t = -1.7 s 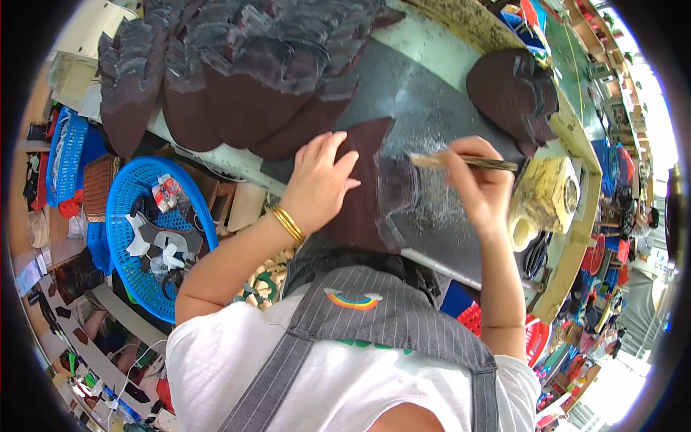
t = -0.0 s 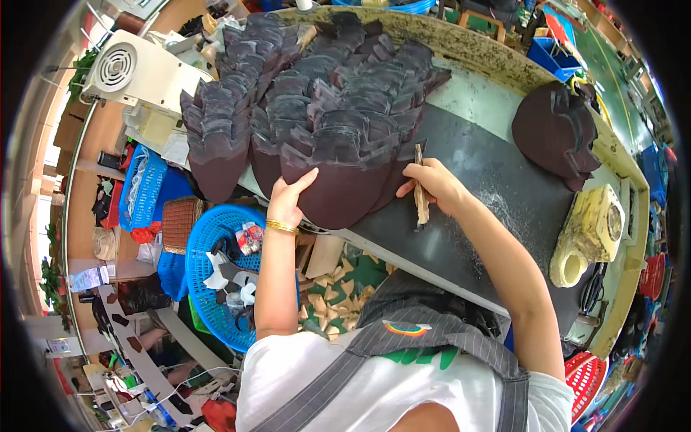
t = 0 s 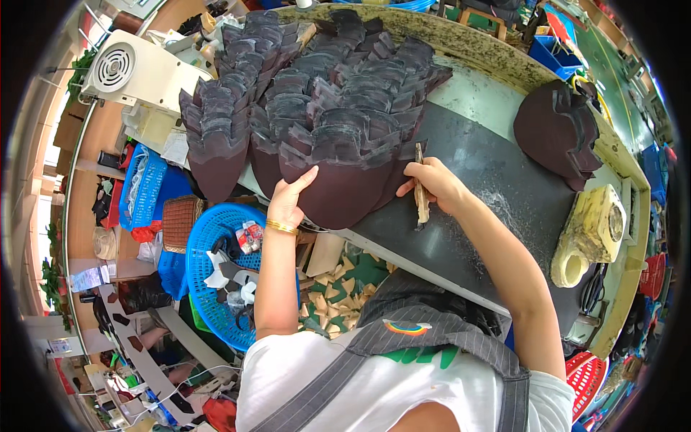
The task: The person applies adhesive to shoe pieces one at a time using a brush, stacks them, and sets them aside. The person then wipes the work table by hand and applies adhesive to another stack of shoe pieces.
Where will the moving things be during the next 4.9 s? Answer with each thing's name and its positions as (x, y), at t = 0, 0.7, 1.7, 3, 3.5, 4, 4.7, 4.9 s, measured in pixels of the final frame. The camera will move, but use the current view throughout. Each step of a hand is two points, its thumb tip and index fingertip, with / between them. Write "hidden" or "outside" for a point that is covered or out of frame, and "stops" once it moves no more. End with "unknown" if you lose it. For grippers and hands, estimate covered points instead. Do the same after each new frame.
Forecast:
glue brush: (420, 186) (473, 208) hidden (561, 282) stops
maroon shoe piece: (337, 184) (357, 196) (349, 198) (346, 210) (428, 207) (482, 247) (300, 357) (294, 346)
overlapping row of glued shoe pieces: (367, 113) (375, 126) (375, 137) (427, 129) (571, 171) (547, 186) (242, 318) (244, 304)
left hand: (316, 171)/(314, 163) (335, 182)/(334, 172) (302, 188)/(325, 181) (315, 196)/(329, 193) (394, 179)/(417, 183) (428, 207)/(450, 207) (276, 366)/(273, 347) (270, 349)/(276, 339)
right hand: (408, 169)/(408, 178) (463, 191)/(458, 195) (538, 223)/(544, 194) (452, 82)/(464, 53) (599, 125)/(609, 118) (636, 151)/(626, 131) (268, 273)/(262, 255) (268, 267)/(263, 250)

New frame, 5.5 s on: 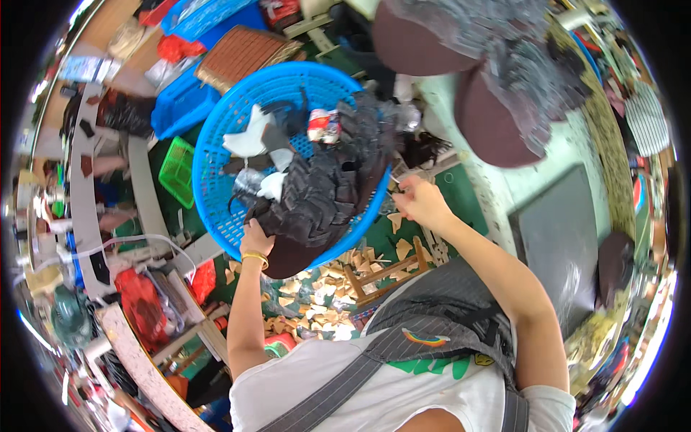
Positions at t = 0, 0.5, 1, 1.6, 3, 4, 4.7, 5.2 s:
stack of maroon shoe pieces: (615, 268) (615, 268) (602, 262) (602, 268) (600, 263) (623, 269) (536, 263) (547, 293)
left hand: (276, 236)/(263, 226) (540, 213)/(553, 189) (598, 279)/(618, 266) (598, 284)/(616, 272) (595, 278)/(613, 269) (626, 279)/(642, 267) (540, 285)/(559, 257) (542, 319)/(563, 288)
right hand: (396, 196)/(403, 188) (618, 339)/(620, 334) (617, 283)/(618, 277) (611, 279)/(615, 277) (604, 279)/(604, 277) (635, 281)/(633, 270) (583, 366)/(591, 363) (587, 350)/(600, 346)

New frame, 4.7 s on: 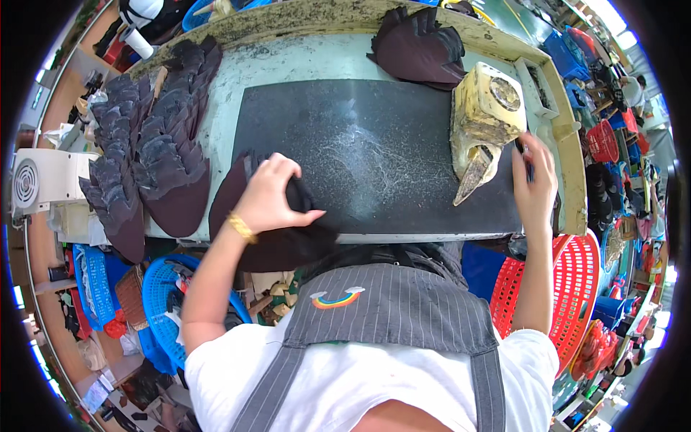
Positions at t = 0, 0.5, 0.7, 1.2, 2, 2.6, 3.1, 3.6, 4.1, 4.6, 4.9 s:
stack of maroon shoe pieces: (275, 221) (329, 208) (322, 204) (295, 232) (303, 226) (308, 226) (310, 225) (269, 195) (268, 194) (275, 186) (273, 189)
left hand: (317, 213)/(296, 177) (377, 213)/(355, 169) (352, 228)/(333, 172) (320, 251)/(288, 229) (340, 274)/(299, 225) (350, 252)/(330, 203) (351, 243)/(333, 202) (288, 156)/(267, 149) (242, 119)/(261, 141) (208, 118)/(247, 134) (206, 119)/(241, 134)
right hand: (518, 154)/(525, 136) (504, 132)/(510, 107) (497, 206)/(493, 191) (318, 230)/(317, 220) (329, 197)/(326, 197) (330, 204)/(324, 203) (335, 216)/(329, 206) (352, 219)/(363, 167) (328, 174)/(350, 124) (300, 122)/(321, 84) (353, 248)/(367, 193)

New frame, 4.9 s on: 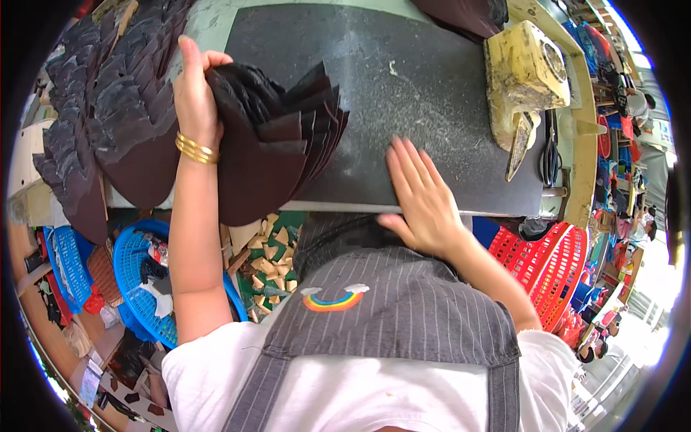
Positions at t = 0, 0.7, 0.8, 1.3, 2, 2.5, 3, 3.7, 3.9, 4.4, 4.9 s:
glue brush: (519, 147) (519, 147) (519, 147) (519, 147) (519, 147) (519, 147) (519, 147) (519, 147) (519, 147) (529, 144) (553, 135)
stack of maroon shoe pieces: (275, 140) (273, 141) (275, 140) (266, 136) (180, 234) (314, 156) (420, 119) (420, 119) (420, 119) (389, 108) (381, 118)
maroon shoe piece: hidden hidden hidden hidden hidden hidden (412, 120) (412, 120) (412, 120) (380, 110) (375, 117)
left hand: (181, 44)/(229, 64) (189, 45)/(237, 68) (189, 46)/(238, 69) (170, 47)/(223, 65) (58, 137)/(110, 156) outside/(289, 55) (445, 11)/(424, 6) (212, 105)/(198, 111) (239, 110)/(211, 107) (423, 128)/(428, 78) (513, 123)/(537, 44)
right hand: (376, 221)/(396, 153) (392, 226)/(419, 161) (397, 208)/(424, 145) (383, 271)/(393, 209) (390, 156)/(413, 102) (360, 276)/(345, 239) (397, 252)/(400, 238) (431, 260)/(430, 249) (463, 269)/(464, 253) (517, 161)/(524, 133) (538, 130)/(541, 123)

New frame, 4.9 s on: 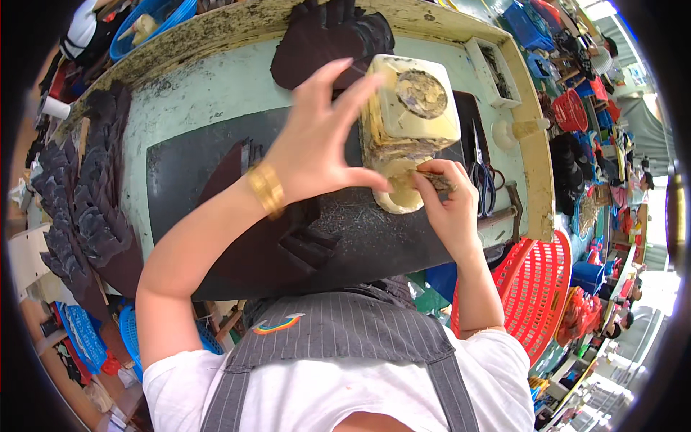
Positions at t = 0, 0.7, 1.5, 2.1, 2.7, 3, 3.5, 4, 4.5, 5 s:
glue brush: (434, 180) (450, 178) (312, 133) (329, 187) (290, 166) (283, 187) (301, 241) (296, 192) (258, 175) (300, 280)
maroon shoe piece: (265, 216) (265, 216) (265, 216) (265, 216) (265, 216) (265, 216) (265, 216) (265, 216) (265, 216) (258, 200)
left hand: (377, 187)/(376, 82) (267, 284)/(269, 222) (296, 279)/(299, 220) (281, 272)/(289, 228) (282, 282)/(283, 248) (285, 278)/(277, 253) (281, 274)/(269, 251) (283, 277)/(268, 252) (287, 282)/(268, 242) (232, 234)/(235, 217)
right hand: (419, 178)/(421, 168) (457, 159)/(450, 160) (292, 121)/(305, 124) (313, 187)/(320, 186) (270, 157)/(285, 158) (260, 167)/(274, 165) (288, 250)/(294, 241) (276, 188)/(286, 186) (252, 169)/(253, 163) (294, 283)/(301, 271)

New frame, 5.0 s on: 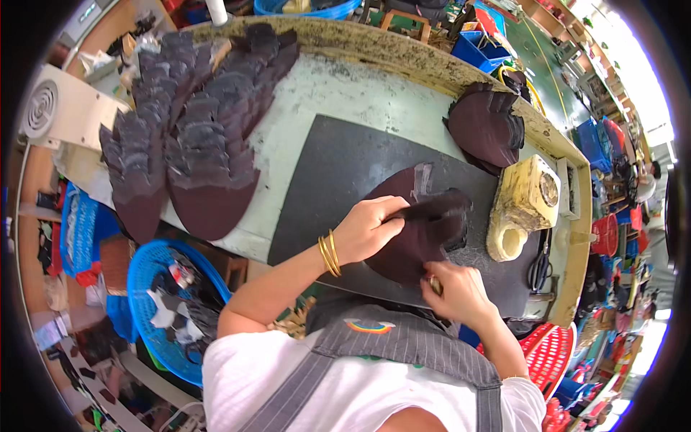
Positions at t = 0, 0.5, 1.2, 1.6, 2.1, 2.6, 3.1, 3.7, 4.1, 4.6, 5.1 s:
glue brush: (435, 284) (455, 195) (522, 250) (511, 252) (547, 251) (528, 239) (477, 177) (483, 214) (484, 236) (532, 237) (457, 192)
maroon shoe piece: (412, 211) (396, 218) (404, 211) (306, 66) (319, 77) stops
left hand: (399, 226)/(407, 215) (387, 259)/(410, 237) (404, 240)/(409, 217) (324, 86)/(313, 72) (413, 272)/(437, 220) (416, 281)/(445, 231) (419, 281)/(445, 236) (416, 278)/(440, 238) (414, 278)/(438, 239) (403, 274)/(431, 237) (412, 279)/(425, 246)
right hand: (430, 285)/(435, 278) (453, 197)/(456, 196) (491, 252)/(491, 249) (498, 241)/(511, 226) (540, 242)/(547, 234) (531, 218)/(525, 219) (470, 163)/(471, 172) (480, 208)/(479, 214) (481, 227)/(479, 231) (530, 223)/(525, 224) (449, 184)/(454, 193)

